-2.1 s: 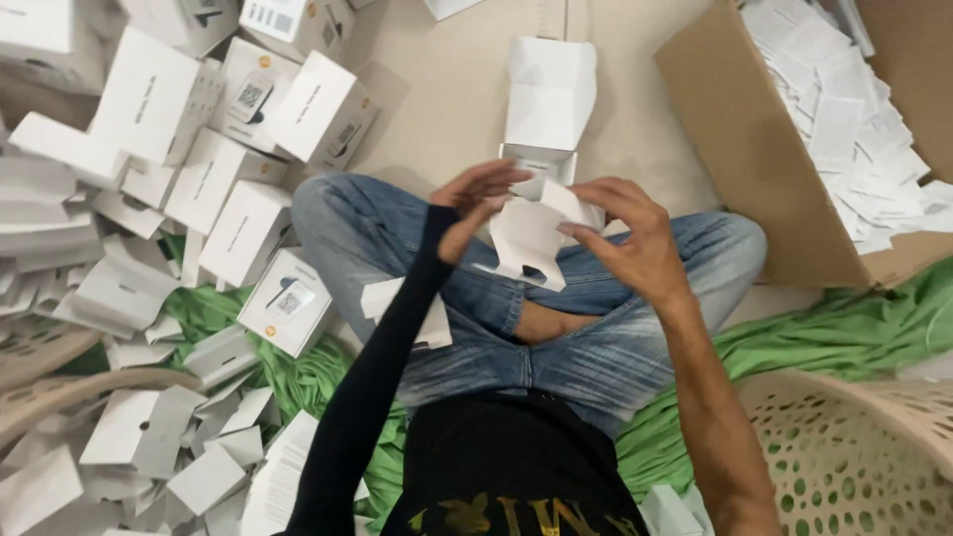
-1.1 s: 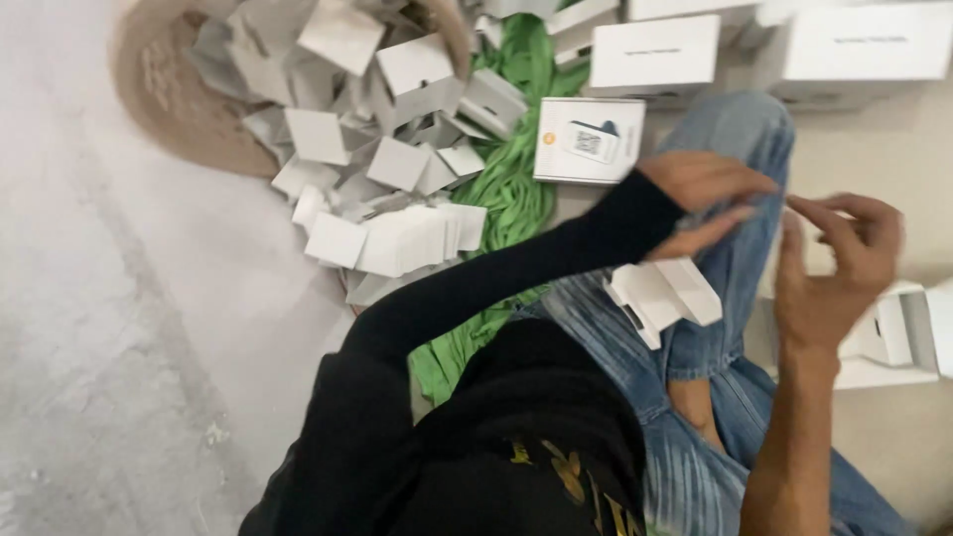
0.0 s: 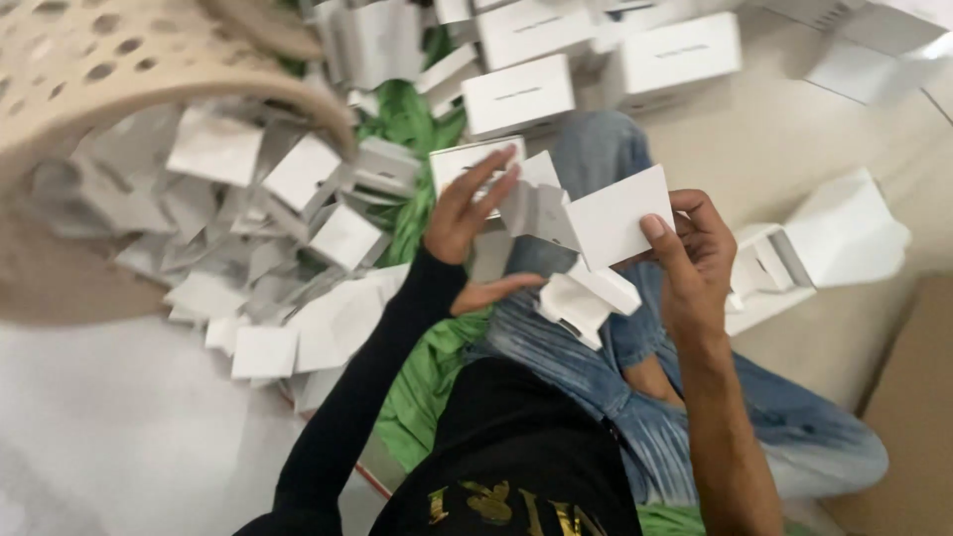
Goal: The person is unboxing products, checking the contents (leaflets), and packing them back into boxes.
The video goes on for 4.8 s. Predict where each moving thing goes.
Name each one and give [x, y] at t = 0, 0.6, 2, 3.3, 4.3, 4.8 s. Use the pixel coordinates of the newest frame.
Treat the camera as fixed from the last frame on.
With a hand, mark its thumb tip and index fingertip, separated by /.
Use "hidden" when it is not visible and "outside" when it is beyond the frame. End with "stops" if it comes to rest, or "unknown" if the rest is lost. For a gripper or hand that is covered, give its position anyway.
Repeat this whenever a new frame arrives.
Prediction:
white product box with QR code: [767, 271] [767, 271] [773, 284] [766, 294] hidden hidden
white product box with QR code: [677, 63] [677, 63] [677, 63] [677, 63] [666, 63] [775, 147]
white cardboard insert with round hole: [596, 216] [788, 371] [776, 283] hidden hidden hidden
left hand: [541, 267]/[517, 166] [733, 369]/[796, 296] [765, 267]/[778, 210] [689, 257]/[775, 273] [710, 135]/[734, 96] [747, 123]/[743, 79]
right hand: [652, 221]/[649, 206] [833, 414]/[864, 387] [817, 304]/[881, 291] [789, 375]/[812, 310] [723, 185]/[743, 146] [843, 182]/[859, 163]

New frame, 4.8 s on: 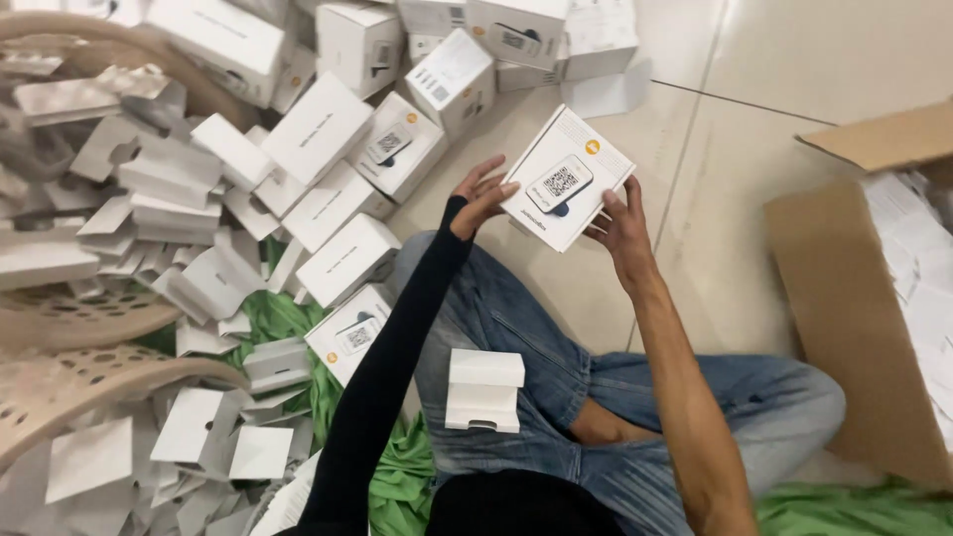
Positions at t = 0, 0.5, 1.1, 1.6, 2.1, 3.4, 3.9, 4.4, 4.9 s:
white product box with QR code: [567, 180] [640, 258] [624, 265] stops
bunch of white paper leaflets: hidden hidden hidden hidden [946, 211] outside outside outside [923, 139]
left hand: [509, 191]/[498, 157] [623, 284]/[583, 264] [662, 209]/[667, 187] [710, 269]/[757, 227] outside outside outside outside [911, 134]/[902, 123]
right hand: [601, 196]/[616, 169] [716, 278]/[730, 257] [660, 290]/[685, 261] [831, 292]/[838, 275] [918, 248]/[908, 235] outside outside outside [926, 204]/[925, 193]

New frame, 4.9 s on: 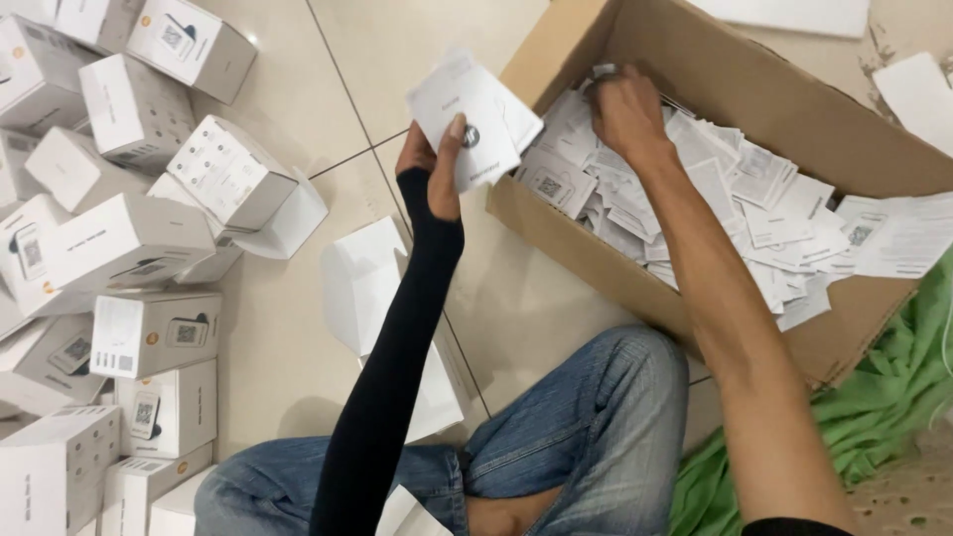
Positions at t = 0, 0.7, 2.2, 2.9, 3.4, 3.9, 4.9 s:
folded white cardboard insert with notch: [410, 515] [410, 515] [419, 383] [416, 368] stops
bunch of white paper leaflets: [472, 122] [435, 372] [398, 459] hidden hidden hidden hidden
left hand: [457, 128]/[456, 111] [416, 373]/[405, 353] [366, 412]/[360, 398] outside outside outside outside
right hand: [601, 108]/[592, 98] [417, 404]/[411, 359] [396, 409]/[383, 396] outside outside outside outside

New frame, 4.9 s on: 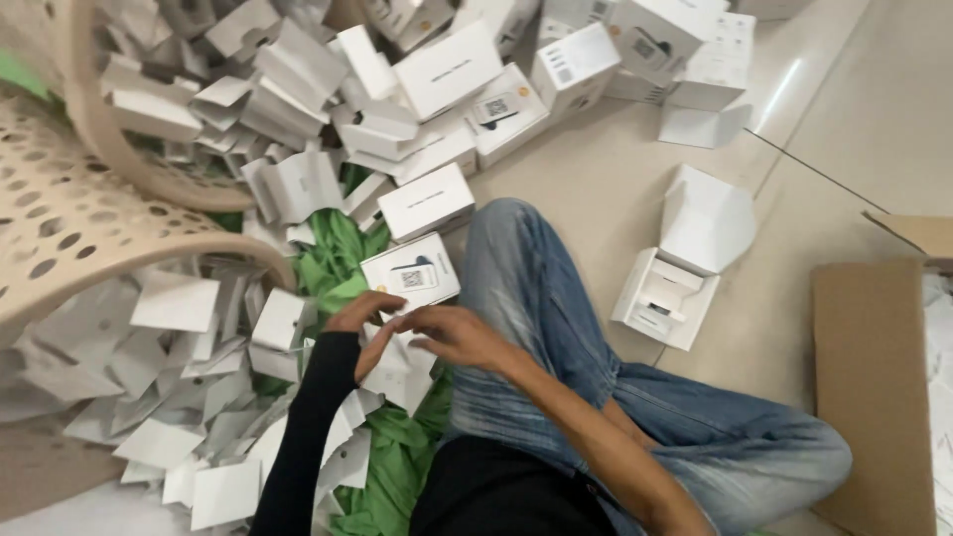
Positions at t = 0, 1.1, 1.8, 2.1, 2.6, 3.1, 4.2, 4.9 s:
white product box with QR code: [667, 295] [667, 295] [667, 295] [667, 295] [667, 295] [667, 295] [704, 291] [698, 304]
white cardboard insert with round hole: hidden [398, 374] [626, 308] [710, 330] [717, 278] [706, 280] hidden hidden
left hand: [396, 328]/[400, 312] [375, 376]/[378, 326] [603, 343]/[592, 264] [675, 347]/[685, 276] [683, 284]/[694, 232] [667, 295]/[686, 238] [681, 269]/[707, 226] [675, 283]/[695, 238]
right hand: [414, 348]/[400, 321] [418, 394]/[403, 334] [662, 329]/[649, 341] [743, 371]/[742, 376] [751, 319]/[759, 265] [733, 320]/[747, 266] [746, 299]/[773, 262] [731, 326]/[776, 283]

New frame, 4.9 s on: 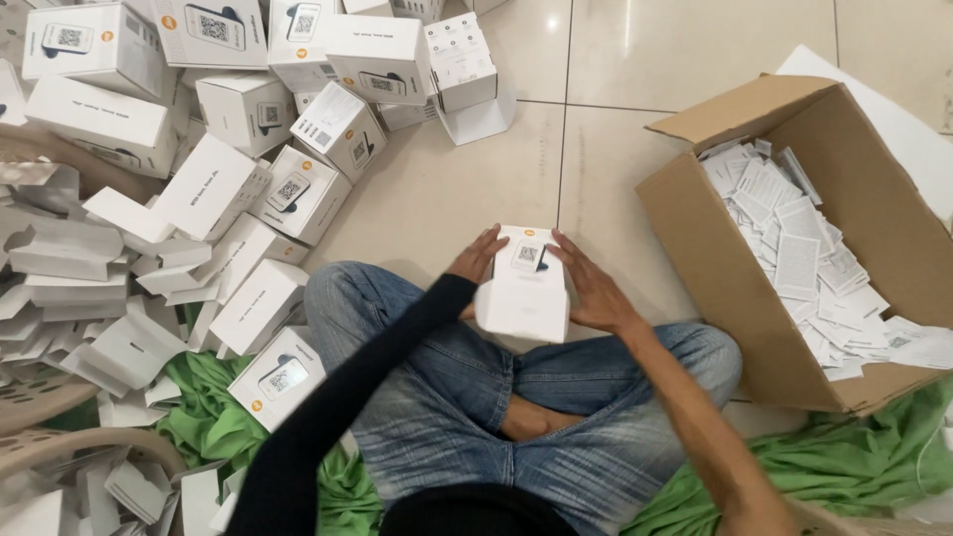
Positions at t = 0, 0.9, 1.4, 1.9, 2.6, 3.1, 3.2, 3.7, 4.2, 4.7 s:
white product box with QR code: [524, 283] [533, 272] [584, 3] hidden hidden hidden hidden hidden hidden hidden
white product box with QR code: [340, 131] [340, 131] [340, 131] [294, 110] [515, 261] [531, 265] [530, 255] [530, 290] stops
bunch of white paper leaflets: hidden hidden hidden hidden hidden hidden hidden hidden [801, 255] [759, 157]
left hand: [498, 274]/[494, 227] [463, 282]/[514, 245] [538, 261]/[546, 203] [332, 152]/[280, 99] [482, 241]/[482, 227] [471, 235]/[480, 227] [476, 254]/[478, 236] [516, 281]/[502, 238] [799, 216]/[820, 194] [763, 137]/[756, 125]
right hand: [552, 290]/[559, 238] [540, 251]/[556, 210] [537, 270]/[548, 224] [356, 184]/[351, 148] [536, 296]/[535, 290] [543, 283]/[545, 258] [533, 252]/[538, 213] [621, 266]/[625, 233] [809, 263]/[836, 249] [788, 208]/[793, 183]

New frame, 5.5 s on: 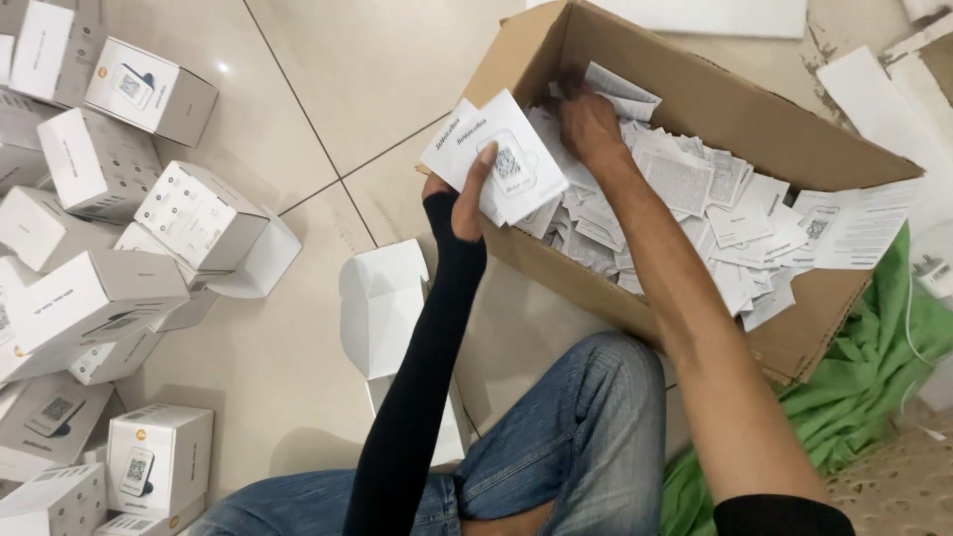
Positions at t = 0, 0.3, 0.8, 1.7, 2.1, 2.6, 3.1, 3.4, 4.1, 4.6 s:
folded white cardboard insert with notch: outside outside outside outside outside outside outside [393, 477] [392, 476] outside
bunch of white paper leaflets: [496, 161] [461, 243] [404, 424] [430, 403] [430, 403] [430, 403] [430, 403] hidden hidden hidden
left hand: [486, 153]/[477, 139] [445, 244]/[451, 230] [397, 430]/[394, 408] outside outside outside [372, 498]/[398, 481] [377, 452]/[370, 433] [394, 407]/[390, 402] outside
right hand: [569, 112]/[549, 98] [575, 99]/[570, 89] [435, 440]/[429, 415] outside outside outside outside [413, 462]/[397, 433] [412, 442]/[405, 437] outside

